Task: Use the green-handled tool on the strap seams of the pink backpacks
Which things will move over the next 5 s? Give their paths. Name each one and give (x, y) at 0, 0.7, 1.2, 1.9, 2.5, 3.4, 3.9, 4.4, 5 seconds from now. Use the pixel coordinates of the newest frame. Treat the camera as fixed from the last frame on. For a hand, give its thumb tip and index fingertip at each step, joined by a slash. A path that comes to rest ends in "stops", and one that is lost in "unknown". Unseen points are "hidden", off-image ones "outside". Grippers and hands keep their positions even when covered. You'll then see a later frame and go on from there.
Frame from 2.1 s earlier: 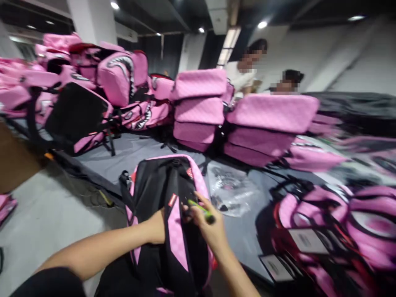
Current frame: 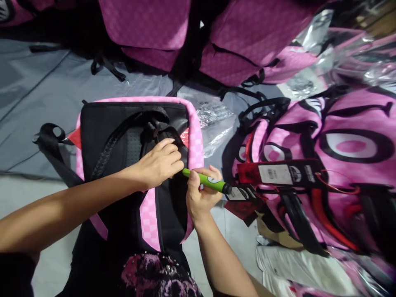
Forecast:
pink backpack with black back panel: (136, 165) (142, 162) (141, 161) (140, 156) (142, 157) (142, 157) (146, 163) (151, 184) (153, 198)
green-handled tool: (204, 180) (206, 177) (207, 170) (209, 176) (207, 174) (201, 172) (186, 191) (173, 209) (213, 187)
left hand: (177, 170)/(174, 169) (182, 168)/(179, 168) (184, 167)/(179, 168) (183, 166)/(179, 168) (183, 166)/(179, 167) (180, 169)/(179, 166) (182, 170)/(180, 158) (201, 170)/(198, 160) (189, 166)/(175, 153)
right hand: (193, 174)/(193, 175) (196, 168)/(196, 172) stops

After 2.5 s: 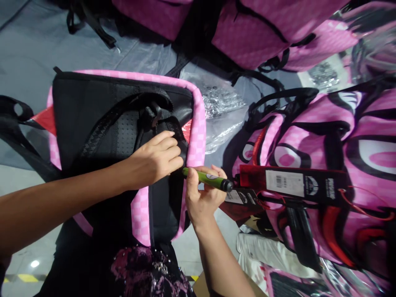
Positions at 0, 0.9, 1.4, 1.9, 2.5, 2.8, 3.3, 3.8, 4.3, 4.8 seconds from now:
pink backpack with black back panel: (127, 150) (128, 150) (132, 158) (136, 184) (136, 204) (142, 202) (114, 195) (108, 235) (120, 216) (118, 201)
green-handled tool: (206, 178) (198, 174) (178, 194) (161, 212) (210, 191) (204, 194) (151, 184) (142, 224) (151, 203) (148, 185)
left hand: (178, 164)/(172, 165) (174, 167)/(173, 163) (176, 168)/(174, 154) (198, 172)/(196, 158) (184, 170)/(166, 152) (141, 155)/(138, 156) (81, 157)/(55, 142) (95, 171)/(117, 130) (126, 163)/(154, 122) (127, 151)/(148, 118)

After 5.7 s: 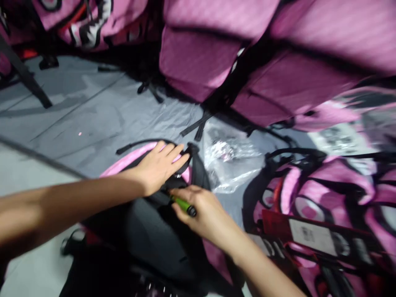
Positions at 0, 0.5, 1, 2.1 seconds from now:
pink backpack with black back panel: (155, 219) (161, 197) (182, 204) (161, 219)
green-handled tool: (182, 204) (175, 204) (167, 200) (158, 194)
left hand: (165, 181)/(184, 159) (144, 184)/(177, 154) unknown
right hand: (171, 205)/(164, 196) (170, 207)/(166, 202) (160, 206)/(161, 199) (150, 189)/(147, 183)

